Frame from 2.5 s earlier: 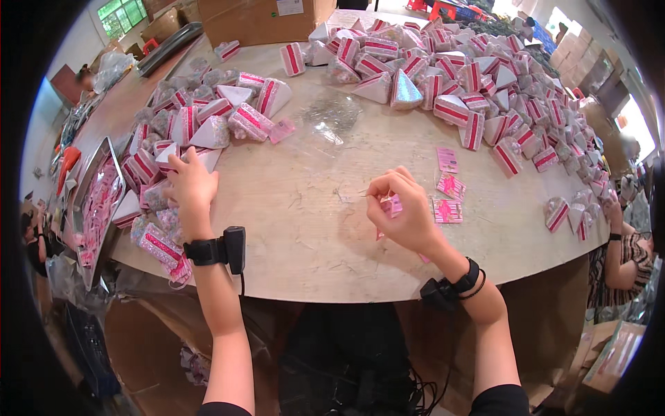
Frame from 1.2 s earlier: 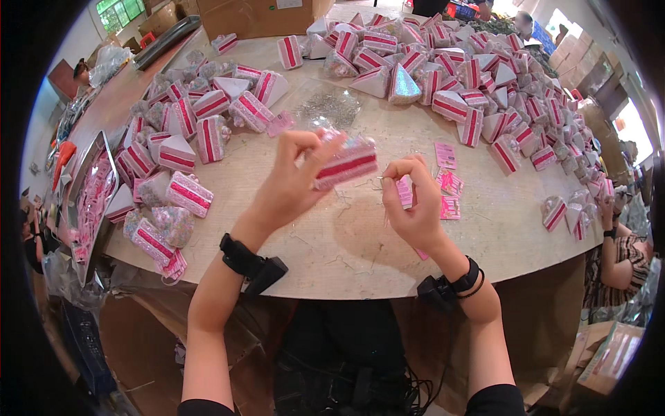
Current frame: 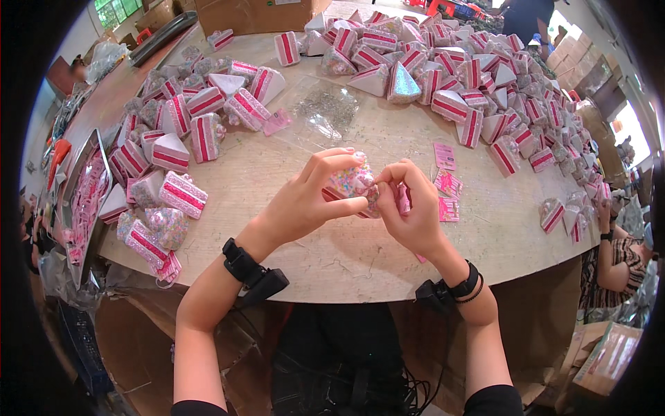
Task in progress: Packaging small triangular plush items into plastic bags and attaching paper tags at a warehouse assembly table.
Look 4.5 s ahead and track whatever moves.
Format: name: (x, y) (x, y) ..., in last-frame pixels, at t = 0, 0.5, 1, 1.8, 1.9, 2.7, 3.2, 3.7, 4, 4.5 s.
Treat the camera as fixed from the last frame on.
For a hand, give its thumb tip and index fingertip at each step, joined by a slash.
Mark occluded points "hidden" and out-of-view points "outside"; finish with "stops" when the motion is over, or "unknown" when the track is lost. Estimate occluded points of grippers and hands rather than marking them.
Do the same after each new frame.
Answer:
sequined cake-slice plush with pink stripe: (351, 184) (348, 181) (351, 184) (353, 187) (356, 187) (356, 193) (357, 200) stops
pink paper tag: (403, 200) (404, 198) (401, 202) (400, 226) (399, 228) (397, 204) (399, 196) hidden hidden hidden
left hand: (352, 209)/(367, 202) (350, 204)/(370, 203) (344, 203)/(369, 205) (353, 211)/(369, 211) (353, 211)/(369, 211) (351, 209)/(366, 203) (352, 219)/(365, 207) (348, 219)/(365, 210) (338, 209)/(363, 206) (343, 213)/(365, 206)
right hand: (379, 186)/(384, 180) (379, 183)/(386, 178) (377, 187)/(386, 180) (383, 180)/(380, 188) (383, 179)/(378, 189) (376, 182)/(382, 178) (380, 190)/(380, 186) (392, 186)/(376, 174) (388, 189)/(383, 178) (393, 185)/(389, 175)

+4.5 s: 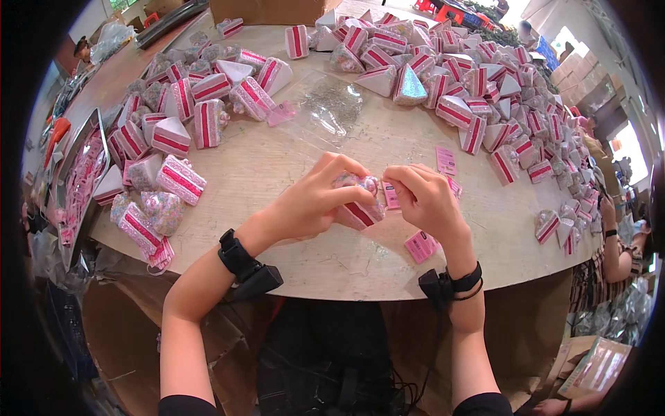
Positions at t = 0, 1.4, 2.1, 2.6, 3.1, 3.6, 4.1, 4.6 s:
pink paper tag: hidden (402, 203) (417, 229) (401, 241) (401, 215) (400, 210) stops
left hand: (342, 209)/(365, 204) (347, 208)/(369, 207) (350, 223)/(358, 203) (359, 208)/(364, 199) (359, 197)/(354, 187) (358, 207)/(361, 165) (356, 211)/(359, 169) (361, 220)/(359, 174)
right hand: (394, 184)/(391, 174) (384, 192)/(388, 188) (394, 187)/(394, 186) (377, 202)/(376, 205) (369, 203)/(374, 194) (381, 200)/(384, 195) stops

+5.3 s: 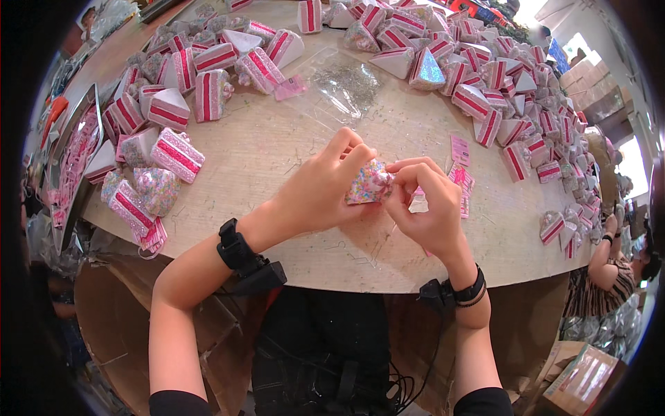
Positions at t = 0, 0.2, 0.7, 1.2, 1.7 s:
sequined cake-slice plush with pink stripe: (369, 183) (368, 181) (362, 180) (401, 171) (392, 177)
pink paper tag: (419, 194) (417, 193) (406, 187) (422, 181) hidden
left hand: (369, 201)/(373, 156) (368, 196)/(371, 155) (367, 190)/(365, 157) (387, 187)/(383, 152) (382, 192)/(384, 158)
right hand: (393, 188)/(401, 182) (391, 188)/(399, 182) (389, 184)/(389, 174) (426, 164)/(423, 153) (409, 171)/(403, 142)

